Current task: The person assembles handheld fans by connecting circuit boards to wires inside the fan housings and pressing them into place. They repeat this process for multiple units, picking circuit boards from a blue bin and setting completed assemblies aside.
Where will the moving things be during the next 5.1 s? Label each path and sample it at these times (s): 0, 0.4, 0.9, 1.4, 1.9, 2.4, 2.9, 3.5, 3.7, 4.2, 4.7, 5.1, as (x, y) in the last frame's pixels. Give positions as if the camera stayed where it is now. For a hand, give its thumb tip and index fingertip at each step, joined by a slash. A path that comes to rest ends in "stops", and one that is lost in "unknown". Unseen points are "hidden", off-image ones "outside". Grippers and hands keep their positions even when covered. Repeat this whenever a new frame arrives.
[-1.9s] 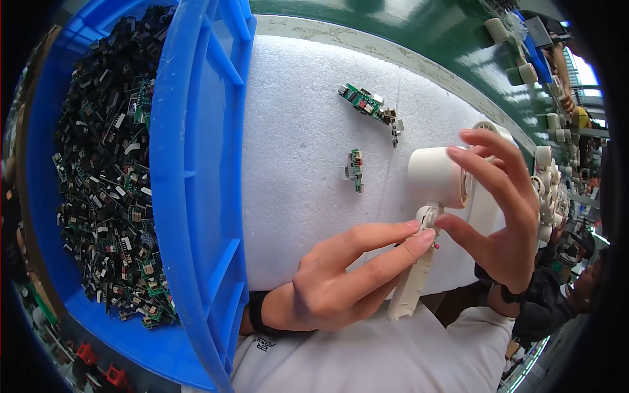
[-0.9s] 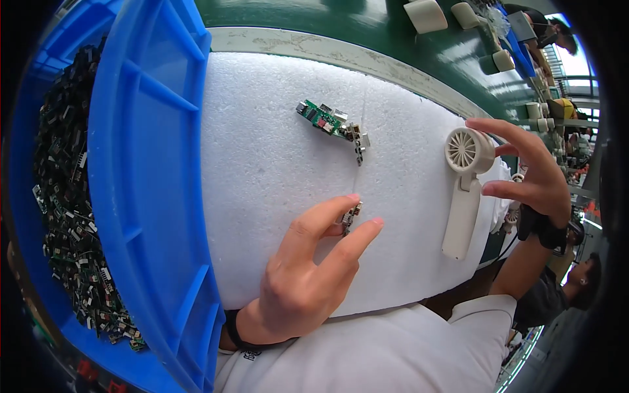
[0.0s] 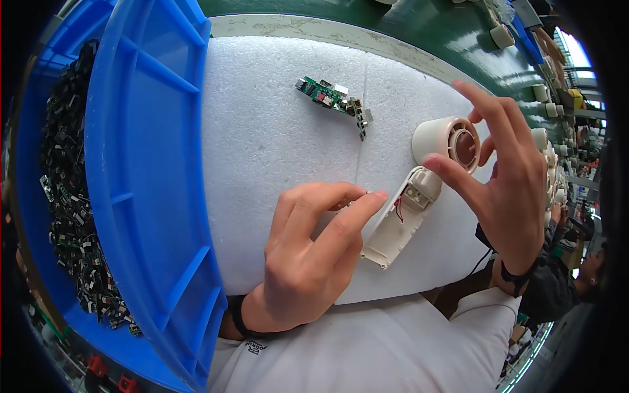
white handheld fan housing: (425, 182) (423, 173) (409, 169) (409, 170) (410, 171) (410, 170) (411, 173) (404, 197) (408, 196) (415, 193) (398, 196) (405, 198)
small green circuit board: (381, 209) (390, 218) hidden hidden hidden hidden (374, 227) (374, 216) (369, 219) (357, 217) (353, 232) (342, 224)
left hand: (342, 222)/(372, 194) (357, 235)/(386, 210) (373, 274)/(414, 255) (371, 270)/(411, 253) (374, 274)/(413, 257) (375, 273)/(414, 257) (358, 245)/(382, 217) (357, 234)/(369, 206) (348, 234)/(363, 205) (351, 230)/(364, 202) (344, 235)/(357, 227) (346, 233)/(344, 216)
right hand: (432, 163)/(456, 98) (409, 216)/(397, 184) (390, 222)/(384, 197) (394, 227)/(382, 204) (389, 230)/(377, 208) (389, 230)/(380, 208) (389, 208)/(382, 191) (388, 242)/(388, 231) (387, 239)/(391, 226) (389, 233)/(397, 221) (381, 238)/(384, 225) (391, 243)/(397, 229)

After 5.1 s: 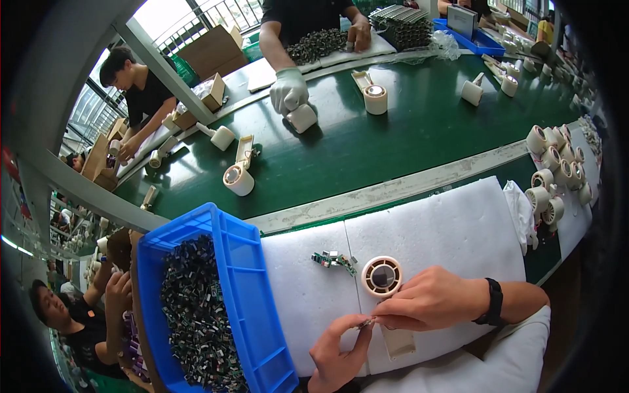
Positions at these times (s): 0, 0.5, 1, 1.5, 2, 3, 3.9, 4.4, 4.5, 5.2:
white handheld fan housing: (387, 297) (392, 289) (394, 291) (390, 289) (391, 289) (392, 293) (391, 290) (391, 291) (392, 290) (394, 284)
small green circuit board: (367, 322) (365, 312) (369, 313) (372, 311) (374, 312) (370, 310) (377, 310) (377, 310) (378, 309) (387, 291)
left hand: (370, 327)/(357, 317) (368, 321)/(363, 304) (366, 322)/(364, 304) (367, 323)/(366, 305) (369, 321)/(367, 306) (366, 321)/(364, 302) (370, 321)/(369, 303) (371, 321)/(369, 305) (373, 320)/(372, 305) (382, 306)/(381, 288)
right hand: (386, 325)/(388, 316) (382, 317)/(383, 311) (386, 314)/(385, 309) (386, 312)/(384, 305) (386, 314)/(382, 307) (395, 336)/(381, 332) (394, 310)/(396, 306) (395, 308)/(399, 303) (396, 307)/(400, 302) (397, 298)/(401, 295)

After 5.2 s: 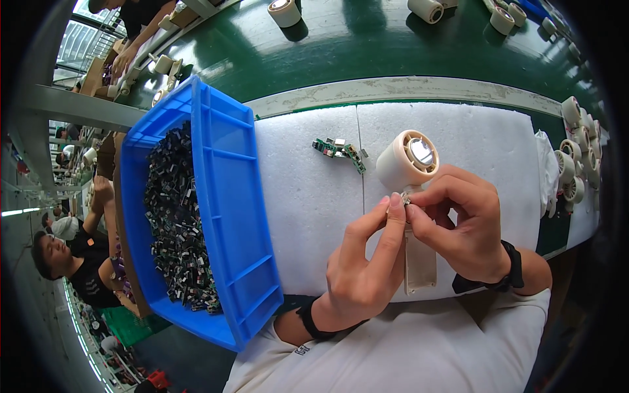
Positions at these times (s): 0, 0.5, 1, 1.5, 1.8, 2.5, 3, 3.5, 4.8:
white handheld fan housing: (413, 195) (406, 181) (337, 151) (213, 65) stops
white handheld fan housing: hidden (416, 4) (416, 4) (389, 5) (394, 6) (424, 74) (432, 90) (434, 172) (425, 172)
small green circuit board: (404, 200) (399, 193) (316, 170) (203, 53) (203, 53) (203, 53) hidden hidden hidden
small green circuit board: (326, 147) (326, 147) (341, 161) (375, 182) (378, 200) (394, 214) (393, 217) (412, 242) (409, 255)
left hand: (391, 221)/(397, 196) (402, 217)/(410, 176) (349, 175)/(348, 146) (386, 193)/(377, 163) (397, 203)/(384, 183) (414, 221)/(404, 204) (410, 223)/(400, 206) (419, 251)/(418, 235) (413, 268)/(416, 249)
right hand: (412, 215)/(418, 212) (435, 175)/(431, 155) (405, 116)/(386, 85) (386, 17)/outside (405, 24)/outside (408, 49)/(408, 21) (423, 72)/(405, 46) (452, 172)/(431, 111) (419, 200)/(407, 190)

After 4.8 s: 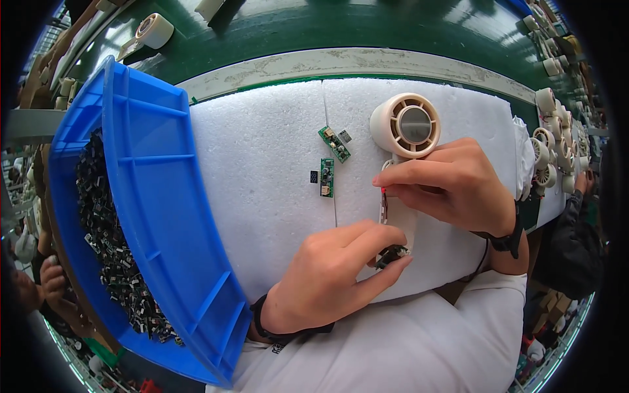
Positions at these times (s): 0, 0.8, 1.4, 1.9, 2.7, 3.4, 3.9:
white handheld fan housing: (402, 159) (417, 180) (415, 192) (401, 188) (404, 176) (406, 183) (400, 179)
small green circuit board: (391, 255) (384, 202) (397, 216) (373, 197) (384, 200) (392, 203) (393, 205)
left hand: (394, 266)/(397, 247) (367, 221)/(371, 179) (369, 236)/(385, 198) (357, 214)/(360, 176) unknown
right hand: (396, 191)/(385, 183) (401, 207)/(400, 200) (399, 223)/(397, 205) (394, 219)/(397, 199) (386, 238)/(380, 224) (400, 200)/(405, 192) (386, 205)/(395, 197)

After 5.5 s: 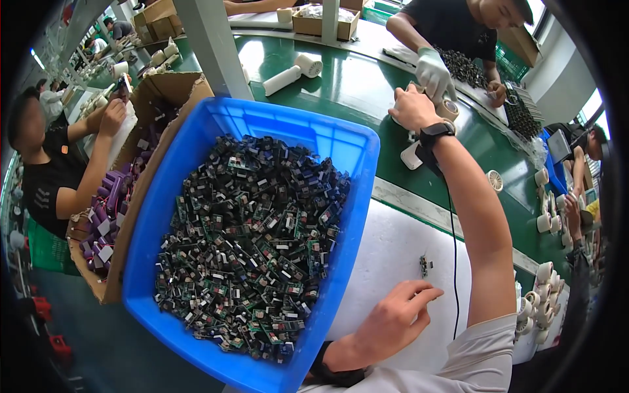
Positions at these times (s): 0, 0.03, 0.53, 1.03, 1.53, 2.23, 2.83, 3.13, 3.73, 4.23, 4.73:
white handheld fan housing: (415, 94) (416, 90) (458, 189) (473, 281) (474, 288) (460, 293) (465, 296) stops
small green circuit board: hidden hidden (430, 301) (428, 305) (434, 308) (426, 294) (434, 297) (439, 303) (443, 309) (443, 315) (443, 301)
left hand: (423, 308)/(438, 290) (423, 308)/(439, 289) (432, 312)/(439, 290) (422, 314)/(438, 298) (413, 323)/(444, 307) (418, 305)/(427, 282) (421, 308)/(435, 286) (422, 313)/(438, 292) (422, 316)/(443, 301) (421, 326)/(445, 307) (423, 313)/(441, 292)
right hand: (388, 111)/(397, 98) (386, 111)/(395, 98) (485, 230)/(484, 216) (474, 308)/(471, 295) (446, 304)/(448, 290) (436, 304)/(437, 296) (441, 308)/(444, 304) (443, 311)/(446, 307) (443, 316)/(447, 310) (439, 325)/(446, 315) (445, 326)/(450, 313)

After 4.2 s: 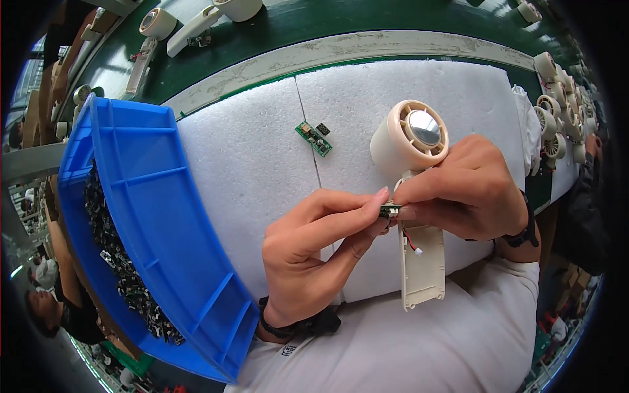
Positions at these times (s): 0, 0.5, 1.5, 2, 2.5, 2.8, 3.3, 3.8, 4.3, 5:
white handheld fan housing: (415, 182) (398, 183) (397, 184) (404, 187) (405, 192) (413, 184) (410, 192) (411, 95) outside outside
white handheld fan housing: hidden hidden hidden hidden hidden outside outside outside outside (439, 128)
small green circuit board: (389, 211) (368, 193) (373, 192) (388, 197) (395, 201) (395, 189) (403, 170) (395, 109) hidden hidden
small green circuit board: (313, 139) (313, 139) (313, 139) (313, 139) (313, 139) (313, 139) (313, 139) (313, 139) (328, 147) hidden
left hand: (373, 231)/(386, 195) (356, 216)/(358, 176) (362, 216)/(364, 177) (372, 219)/(378, 182) (369, 219)/(389, 194) (376, 216)/(393, 185) (380, 198)/(393, 166) (361, 182)/(347, 139) (345, 170)/(346, 137) (357, 207)/(368, 175)
right hand: (402, 221)/(404, 203) (409, 223)/(398, 208) (417, 196)/(402, 188) (415, 199)/(402, 188) (417, 199)/(404, 193) (409, 202)/(403, 191) (411, 183)/(410, 161) (411, 61)/(381, 17) outside (478, 127)/(448, 97)

